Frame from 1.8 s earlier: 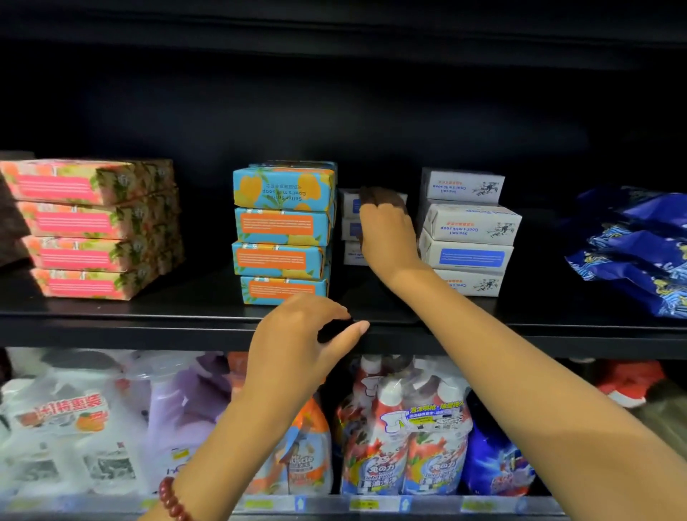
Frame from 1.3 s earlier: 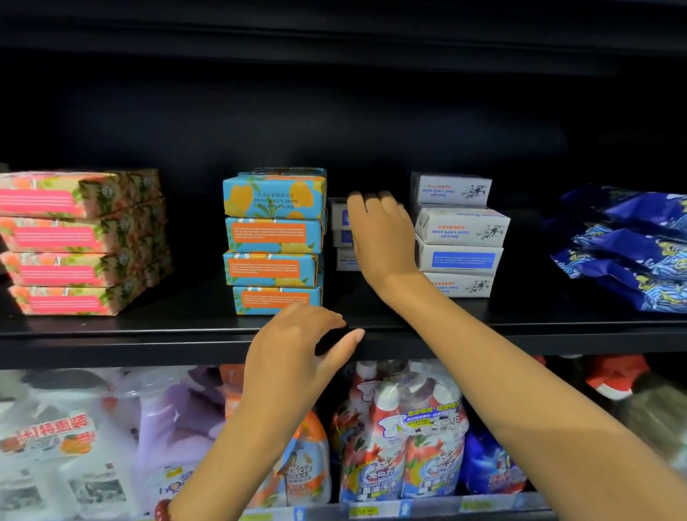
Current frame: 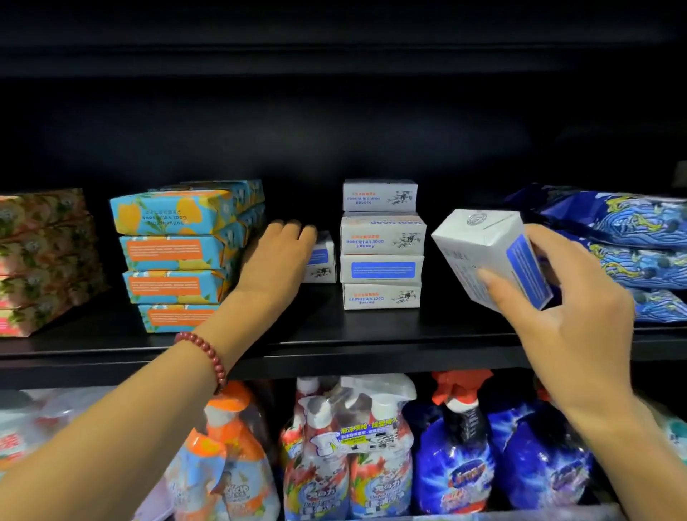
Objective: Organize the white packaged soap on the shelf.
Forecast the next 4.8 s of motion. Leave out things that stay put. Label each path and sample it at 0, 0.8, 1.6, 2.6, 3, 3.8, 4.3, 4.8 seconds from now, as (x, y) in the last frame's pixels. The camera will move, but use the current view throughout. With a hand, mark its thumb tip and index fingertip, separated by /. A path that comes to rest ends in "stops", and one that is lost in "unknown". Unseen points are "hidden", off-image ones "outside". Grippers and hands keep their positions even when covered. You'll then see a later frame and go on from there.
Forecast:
white goat soap box: (492, 260) (379, 207) (386, 203) stops
white goat soap box: (311, 249) (313, 305) (388, 314) stops
white goat soap box: (317, 273) (317, 273) (317, 273) (317, 273) (310, 276) (317, 256) (389, 280) (402, 278)
left hand: (299, 255)/(307, 220) (306, 323)/(303, 288) (380, 355)/(385, 311) (319, 268)/(317, 253) (324, 286)/(318, 272) (349, 272)/(308, 225) (421, 288)/(400, 257) (400, 286)/(401, 256)
right hand: (489, 271)/(506, 233) (370, 217)/(372, 189) (426, 367)/(428, 317) (424, 359)/(429, 308) stops

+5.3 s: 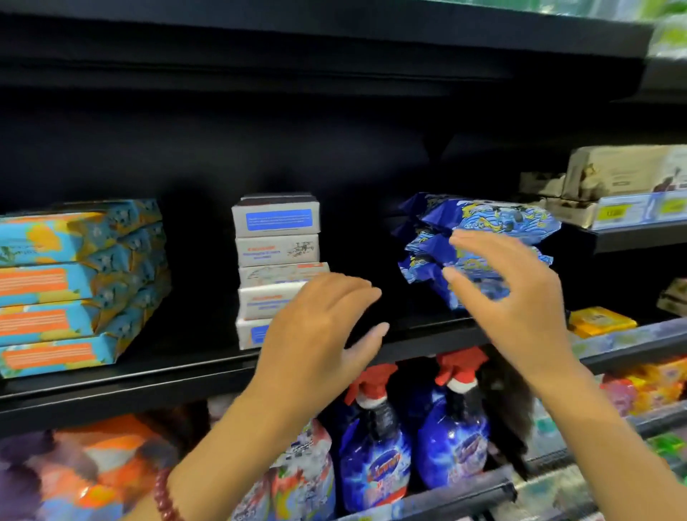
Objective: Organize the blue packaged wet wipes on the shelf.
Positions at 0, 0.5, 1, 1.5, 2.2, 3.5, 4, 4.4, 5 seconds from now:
blue panda wet wipes pack: (494, 220) (490, 222) (489, 226) (457, 235) (464, 229) (449, 246) (464, 265) (456, 260) (415, 270)
left hand: (380, 319)/(372, 290) (449, 329)/(414, 328) (460, 244)/(442, 253) (456, 238)/(430, 232) (395, 220)/(389, 229) (435, 283)/(397, 219) (455, 288)/(402, 222) (451, 292)/(406, 223) (407, 309)/(358, 251)
right hand: (446, 269)/(450, 236) (476, 249)/(479, 189) (490, 248)/(498, 200) (467, 268)/(479, 195) (464, 253)/(495, 207) (469, 269)/(475, 182) (471, 273)/(500, 235) (464, 287)/(480, 222) (422, 304)/(406, 232)

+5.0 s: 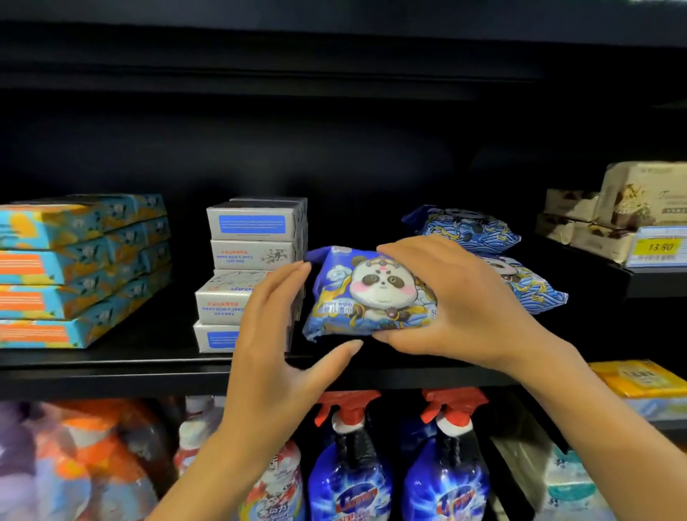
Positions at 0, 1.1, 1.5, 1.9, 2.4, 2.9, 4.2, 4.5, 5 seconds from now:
blue panda wet wipes pack: (376, 293) (346, 287) (353, 289) stops
blue panda wet wipes pack: (521, 286) (521, 286) (521, 286) (477, 286) (476, 289) (411, 289) (422, 302) (428, 291) (441, 293)
left hand: (356, 337)/(313, 265) (364, 369)/(352, 355) (387, 372)/(367, 350) (395, 372)/(374, 352) (405, 337)/(382, 312) (399, 292)/(388, 281) (389, 328)/(386, 252) (419, 348)/(378, 224) (388, 322)/(380, 253)
right hand: (375, 334)/(377, 248) (352, 291)/(348, 267) (437, 278)/(440, 218) (474, 324)/(470, 251) (486, 317)/(478, 266) (427, 312)/(458, 224) (439, 302)/(451, 210) (430, 301)/(455, 232) (441, 309)/(479, 272)

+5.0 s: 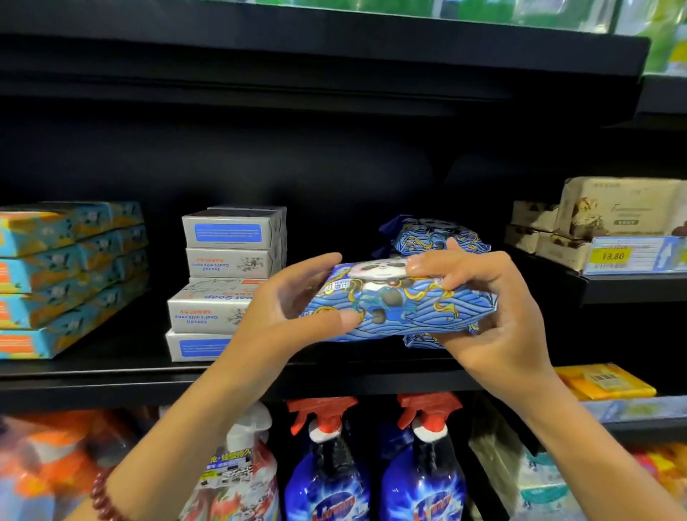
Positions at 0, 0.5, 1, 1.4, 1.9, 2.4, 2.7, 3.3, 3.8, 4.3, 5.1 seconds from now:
blue panda wet wipes pack: (395, 300) (383, 316) (354, 264) (320, 255) (318, 263) (324, 263) stops
blue panda wet wipes pack: (429, 339) (429, 339) (429, 339) (429, 339) (429, 339) (427, 321) (434, 327) (417, 322) (414, 303) (394, 315) (392, 306)
left hand: (353, 328)/(350, 261) (365, 351)/(344, 260) (338, 350)/(318, 290) (340, 362)/(332, 360) (340, 363)/(333, 360) (356, 359)/(347, 362) (356, 360)/(348, 361) (409, 319)/(395, 302) (390, 326)/(371, 268) (385, 357)/(377, 278) (376, 310)/(350, 250)
right hand: (407, 316)/(437, 279) (390, 369)/(373, 256) (361, 293)/(364, 228) (321, 272)/(329, 218) (334, 271)/(331, 237) (423, 357)/(417, 298) (424, 347)/(422, 298) (391, 359)/(414, 263) (421, 311)/(417, 269) (414, 322)/(418, 283) (422, 285)/(415, 269)

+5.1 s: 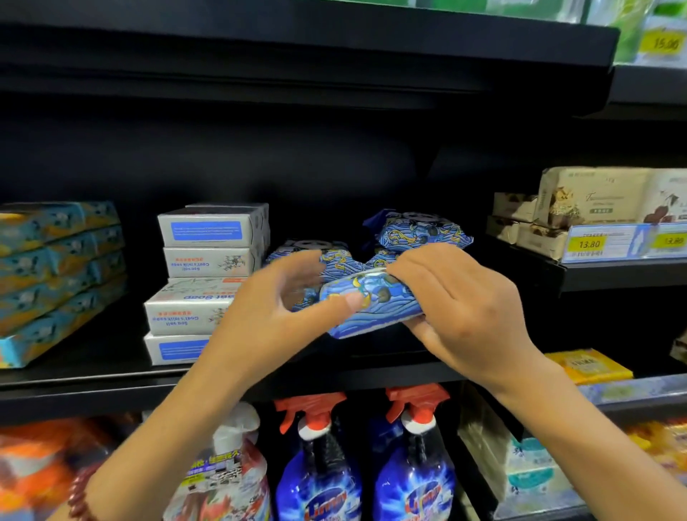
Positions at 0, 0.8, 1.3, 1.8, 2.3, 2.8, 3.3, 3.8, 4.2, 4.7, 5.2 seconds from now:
blue panda wet wipes pack: (372, 300) (377, 315) (349, 218) (310, 227) stops
blue panda wet wipes pack: (420, 231) (420, 231) (420, 231) (420, 231) (400, 227) (407, 245) (391, 269) (360, 300) (374, 295) (363, 295) (375, 292)
left hand: (359, 305)/(333, 245) (356, 351)/(339, 272) (327, 346)/(321, 314) (331, 350)/(327, 353) (331, 352)/(327, 354) (330, 350)/(326, 355) (374, 270)/(378, 286) (339, 301)/(336, 279) (342, 317)/(342, 267) (350, 347)/(348, 268) (364, 335)/(336, 238)
right hand: (405, 279)/(398, 263) (391, 352)/(375, 254) (350, 245)/(369, 170) (314, 234)/(321, 205) (367, 240)/(388, 202) (414, 272)/(410, 228) (397, 270)/(391, 254) (389, 305)/(418, 210) (400, 305)/(394, 265) (398, 322)/(395, 252) (385, 315)/(402, 259)

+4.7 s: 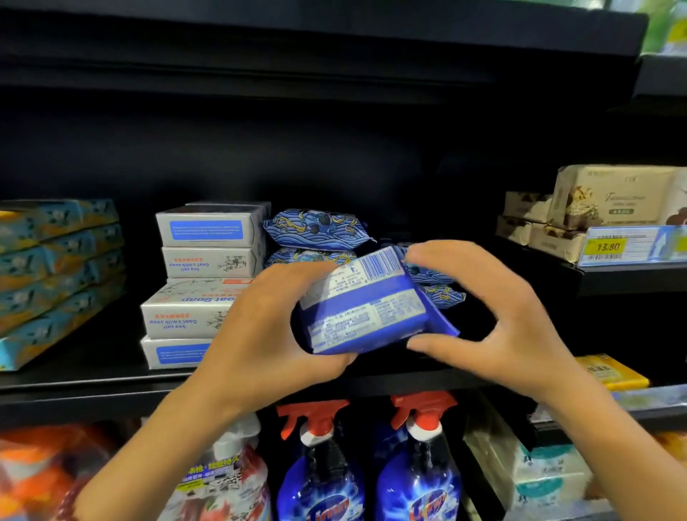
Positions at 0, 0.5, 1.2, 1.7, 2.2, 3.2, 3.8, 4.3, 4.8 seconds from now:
blue panda wet wipes pack: (370, 302) (382, 298) (364, 329) (326, 315) (310, 324) (323, 317) stops
blue panda wet wipes pack: (427, 267) (427, 267) (427, 267) (427, 267) (427, 267) (415, 266) (448, 265) (395, 283) (393, 290)
left hand: (355, 354)/(353, 270) (370, 342)/(341, 239) (349, 363)/(331, 268) (292, 365)/(275, 336) (304, 388)/(294, 374) (369, 380)/(356, 356) (370, 319)/(370, 325) (392, 299)/(369, 275) (370, 322)/(355, 245)
right hand: (406, 329)/(403, 254) (393, 321)/(411, 262) (400, 379)/(385, 255) (339, 342)/(335, 270) (326, 335)/(316, 285) (423, 288)/(422, 242) (477, 298)/(476, 262) (422, 318)/(426, 256) (405, 295)/(399, 252)

